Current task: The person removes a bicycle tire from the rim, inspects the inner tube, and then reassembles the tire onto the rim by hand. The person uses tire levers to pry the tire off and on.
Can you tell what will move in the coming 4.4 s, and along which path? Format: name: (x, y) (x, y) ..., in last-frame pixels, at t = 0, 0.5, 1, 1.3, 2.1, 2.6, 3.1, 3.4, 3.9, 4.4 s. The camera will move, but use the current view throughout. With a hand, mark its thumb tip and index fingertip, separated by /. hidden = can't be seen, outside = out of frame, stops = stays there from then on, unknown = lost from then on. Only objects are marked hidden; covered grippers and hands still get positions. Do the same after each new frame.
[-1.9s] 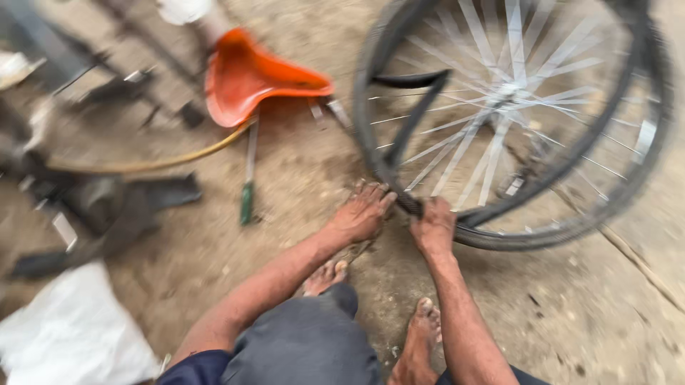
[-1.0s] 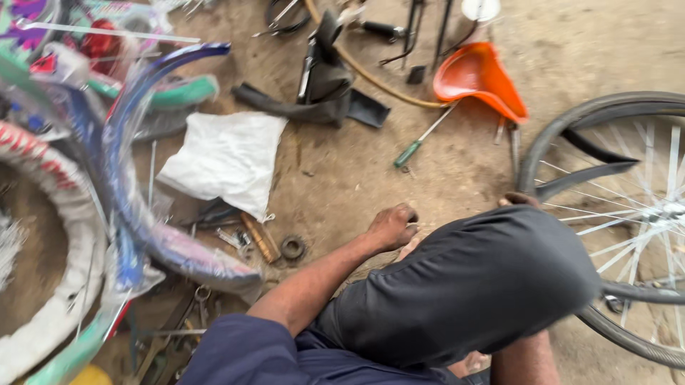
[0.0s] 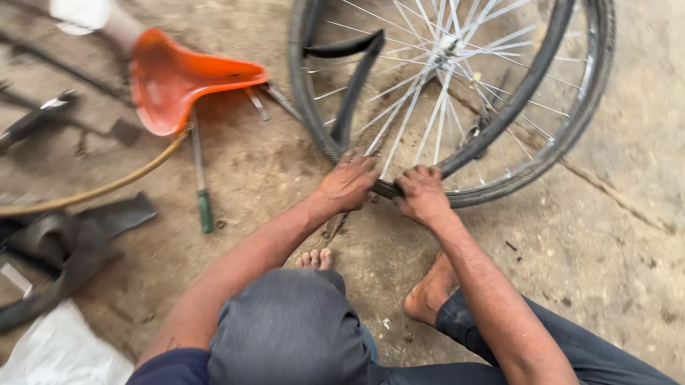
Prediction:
spoked bicycle wheel with black tire: (447, 50) (450, 53) (450, 55) (452, 51) (437, 78) (443, 70) (439, 72) (434, 81) stops
black rubber inner tube: (519, 102) (506, 117) (514, 134) (513, 131) (510, 152) (509, 153) (516, 146) (517, 153) (514, 149) (512, 149)
left hand: (369, 182)/(379, 168) (320, 161)/(332, 145) (336, 164)/(344, 156) (340, 150)/(343, 148) (317, 200)/(323, 172) (335, 188)/(346, 169) (322, 189)/(327, 179) (317, 186)/(323, 178) (328, 196)/(339, 185) (315, 180)/(326, 176)
right hand: (395, 201)/(396, 181) (369, 200)/(374, 170) (377, 209)/(372, 171) (382, 204)/(376, 170) (336, 211)/(339, 192) (362, 223)/(368, 183) (363, 232)/(357, 203) (357, 229)/(346, 201) (373, 236)/(361, 208) (358, 229)/(349, 206)

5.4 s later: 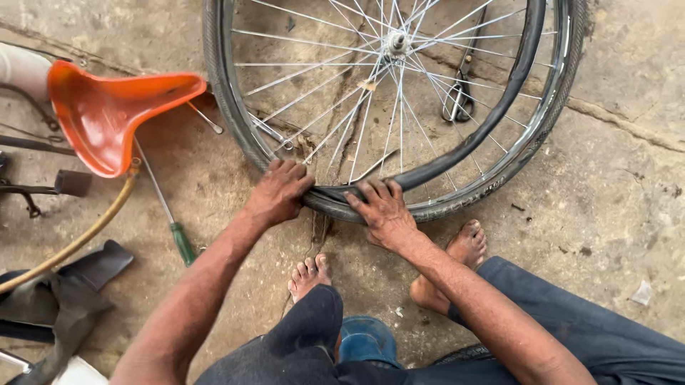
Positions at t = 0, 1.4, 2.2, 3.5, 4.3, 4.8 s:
black rubber inner tube: (498, 112) (495, 97) (482, 102) (490, 108) (504, 117) (508, 128)
left hand: (303, 194)/(313, 177) (318, 211)/(314, 180) (322, 207)/(326, 195) (314, 200)/(321, 195) (322, 208)/(319, 192) (311, 202)/(311, 192)
right hand: (370, 223)/(348, 193) (354, 216)/(360, 187) (345, 218)/(340, 204) (375, 219)/(359, 210) (362, 233)/(350, 194) (350, 227)/(338, 208)

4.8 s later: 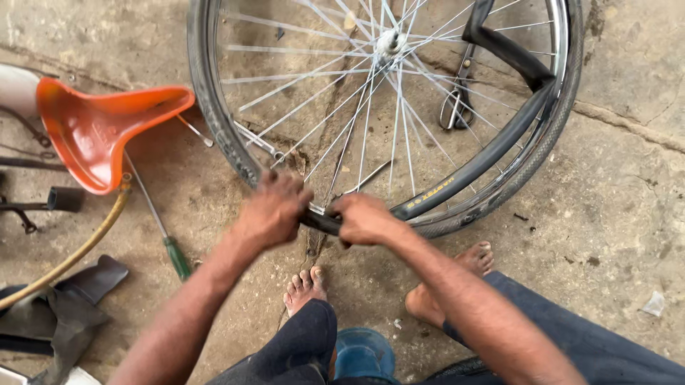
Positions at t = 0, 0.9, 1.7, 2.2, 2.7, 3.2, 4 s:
black rubber inner tube: (508, 137) (506, 122) (497, 137) (476, 120) (460, 105) (465, 103) (489, 77)
left hand: (304, 214)/(305, 204) (325, 216)/(327, 200) (302, 200)/(302, 192) (316, 213)/(330, 198) (304, 204)/(314, 189) (336, 224)/(345, 197) (298, 197)/(305, 191)
right hand: (346, 238)/(334, 218) (373, 231)/(356, 204) (329, 217)/(320, 197) (386, 233)/(356, 204) (374, 221)/(351, 207) (362, 217)/(365, 209) (346, 221)/(329, 196)

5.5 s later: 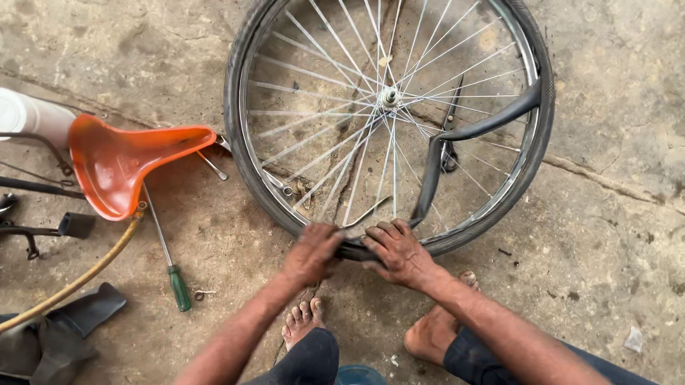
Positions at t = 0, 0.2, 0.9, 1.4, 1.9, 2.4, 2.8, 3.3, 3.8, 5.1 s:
spoked bicycle wheel with black tire: (390, 101) (388, 98) (389, 111) (392, 110) (391, 108) (388, 109) (392, 112) stops
black rubber inner tube: (444, 139) (448, 158) (454, 189) (421, 218) (429, 234) (420, 238) (405, 243) (412, 246) (396, 248) hidden
left hand: (339, 253)/(343, 238) (320, 244)/(321, 229) (313, 247)/(317, 237) (303, 243)/(315, 224) (296, 238)/(301, 222) (310, 248)/(315, 234) (319, 250)/(327, 234) (313, 251)/(324, 232) (317, 253)/(334, 235) (287, 231)/(303, 221)
right hand: (371, 263)/(367, 236) (390, 262)/(369, 235) (356, 257)/(343, 244) (362, 241)/(349, 222) (355, 265)/(343, 243) (335, 266)/(331, 246) (356, 269)/(345, 238) (361, 265)/(344, 248) (358, 269)/(346, 240) (367, 265)/(345, 244)

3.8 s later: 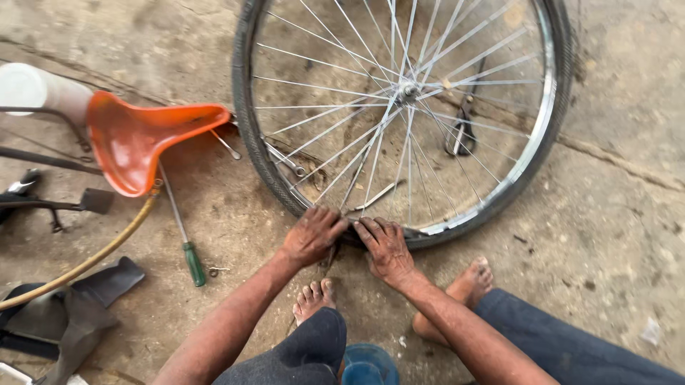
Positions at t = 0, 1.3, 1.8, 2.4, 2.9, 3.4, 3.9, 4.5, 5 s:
left hand: (329, 235)/(346, 217) (299, 212)/(316, 203) (337, 229)/(335, 206) (312, 177)/(300, 177) (284, 158)/(285, 159) (239, 91)/(259, 121) (263, 148)/(277, 163) (314, 181)/(308, 186) (301, 164)/(299, 159)
right hand: (370, 251)/(358, 223) (379, 248)/(357, 227) (369, 223)/(366, 209) (337, 230)/(336, 214) (328, 231)/(335, 215) (346, 240)/(352, 222) (310, 217)/(310, 199) (327, 223)/(329, 207) (302, 197)/(299, 166)

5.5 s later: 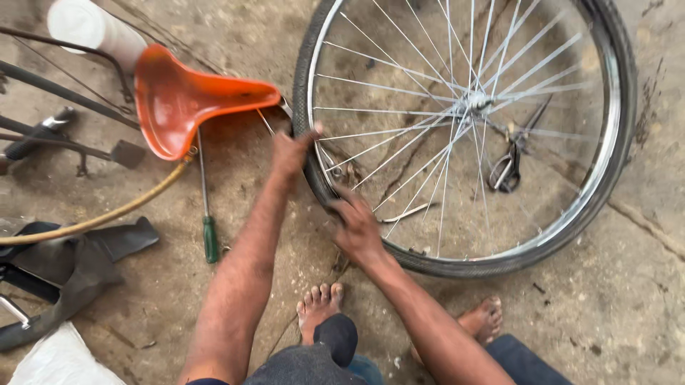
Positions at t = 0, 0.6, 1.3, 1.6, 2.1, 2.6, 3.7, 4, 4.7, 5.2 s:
spoked bicycle wheel with black tire: (473, 104) (477, 110) (471, 114) (473, 113) (475, 107) (481, 118) (474, 128) (482, 127) stops
left hand: (327, 132)/(317, 130) (342, 174)/(343, 173) (341, 165)/(333, 170) (294, 129)/(323, 138) (278, 106)/(324, 122) (289, 131)/(327, 151) (348, 205)/(340, 197) (348, 198)/(344, 183) (332, 135)/(320, 129) (309, 103)/(329, 126)
right hand: (328, 215)/(331, 199) (342, 219)/(340, 184) (339, 214)/(343, 190) (342, 213)/(344, 197) (345, 175)/(341, 164) (344, 197)/(342, 193) (353, 242)/(359, 222) (353, 236)/(349, 232) (360, 236)/(357, 227) (358, 237)/(363, 233)

